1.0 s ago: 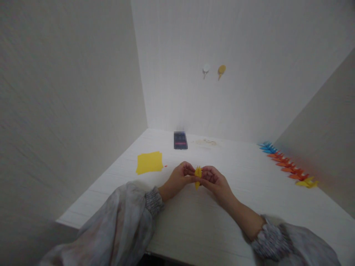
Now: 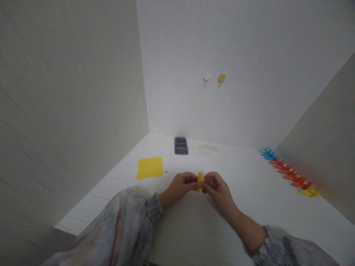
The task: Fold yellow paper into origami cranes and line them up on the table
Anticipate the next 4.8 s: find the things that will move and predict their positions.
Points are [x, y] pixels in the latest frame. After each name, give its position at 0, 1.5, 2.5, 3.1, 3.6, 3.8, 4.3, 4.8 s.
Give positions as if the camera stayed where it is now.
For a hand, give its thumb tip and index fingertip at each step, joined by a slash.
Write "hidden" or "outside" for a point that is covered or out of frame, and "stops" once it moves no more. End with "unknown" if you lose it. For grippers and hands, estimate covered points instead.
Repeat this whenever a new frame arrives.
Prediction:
left hand: [202, 185]/[201, 183] [200, 185]/[197, 175] [200, 187]/[198, 182] [198, 184]/[197, 181] [199, 185]/[195, 179] [199, 185]/[194, 180] [197, 182]/[189, 176] [198, 183]/[186, 176]
right hand: [202, 182]/[205, 179] [200, 183]/[201, 182] [203, 186]/[203, 184] [205, 185]/[202, 184] [202, 184]/[205, 177] [201, 185]/[202, 180] [199, 184]/[199, 183] [200, 183]/[200, 186]

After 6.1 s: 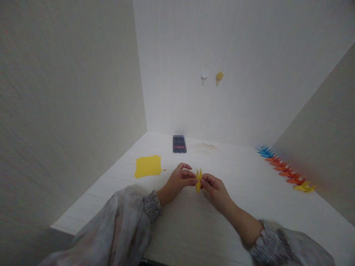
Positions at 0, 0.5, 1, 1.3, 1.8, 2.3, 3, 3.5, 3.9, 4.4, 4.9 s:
yellow origami crane: [199, 180] [199, 180] [196, 182] [196, 185] [195, 188] [195, 189] [195, 184] [195, 183] [195, 183] [195, 178] [194, 175]
left hand: [197, 180]/[190, 170] [199, 182]/[196, 177] [200, 183]/[197, 181] [200, 188]/[201, 186] [201, 186]/[202, 190] [201, 190]/[201, 191] [198, 178]/[199, 183] [199, 179]/[197, 183] [199, 180]/[198, 184] [197, 179]/[198, 182] [196, 176]/[196, 179]
right hand: [200, 180]/[199, 184] [199, 179]/[199, 182] [202, 179]/[199, 181] [202, 181]/[200, 176] [201, 181]/[200, 181] [201, 182]/[201, 182] [202, 181]/[200, 182] [203, 182]/[199, 182] [202, 183]/[199, 182] [201, 184]/[196, 181] [202, 181]/[197, 177]

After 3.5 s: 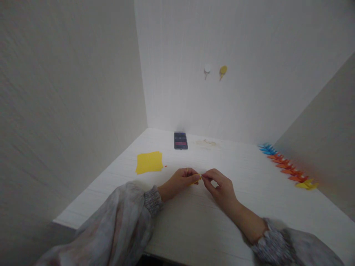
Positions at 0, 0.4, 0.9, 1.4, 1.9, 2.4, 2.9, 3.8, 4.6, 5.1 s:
yellow origami crane: [197, 180] [197, 179] [197, 174] [196, 171] [196, 175] stops

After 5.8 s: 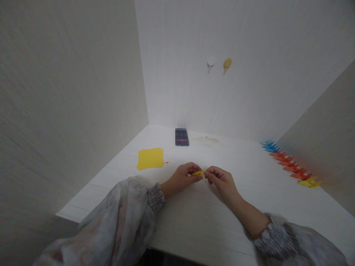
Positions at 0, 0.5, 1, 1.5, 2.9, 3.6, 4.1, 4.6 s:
yellow origami crane: [199, 174] [199, 174] [201, 175] [204, 172] [202, 175] [200, 177] [197, 183] [198, 182]
left hand: [203, 177]/[201, 172] [204, 178]/[193, 167] [205, 186]/[201, 166] [203, 176]/[197, 168] [203, 175]/[199, 173] [204, 178]/[197, 176] [205, 181]/[197, 178] [203, 184]/[197, 178]

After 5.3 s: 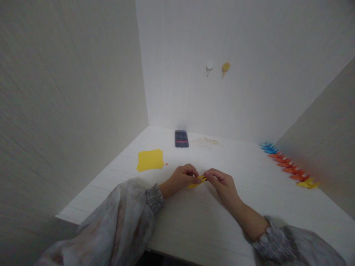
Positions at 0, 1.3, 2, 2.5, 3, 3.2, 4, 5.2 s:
yellow origami crane: [198, 181] [202, 178] [203, 180] [203, 178] [203, 177] stops
left hand: [203, 181]/[196, 177] [202, 176]/[200, 181] [201, 175]/[201, 182] [200, 174]/[202, 181] [200, 173]/[200, 180] [201, 175]/[199, 180] [200, 177]/[200, 181] [198, 174]/[193, 177]
right hand: [206, 174]/[204, 179] [205, 175]/[205, 174] [206, 176]/[204, 173] [206, 176]/[205, 171] [209, 176]/[207, 171] stops

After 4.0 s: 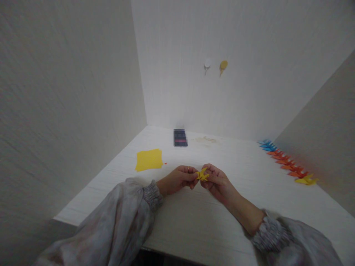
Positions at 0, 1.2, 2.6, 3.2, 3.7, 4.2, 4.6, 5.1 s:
yellow origami crane: [202, 175] [202, 173] [204, 173] [201, 177] [202, 175] [199, 168] [199, 174] [199, 173]
left hand: [199, 175]/[198, 178] [196, 171]/[191, 175] [194, 165]/[199, 171] [199, 174]/[199, 171] [198, 173]/[197, 166] [195, 168]/[193, 164] [201, 177]/[200, 172] [199, 177]/[200, 171]

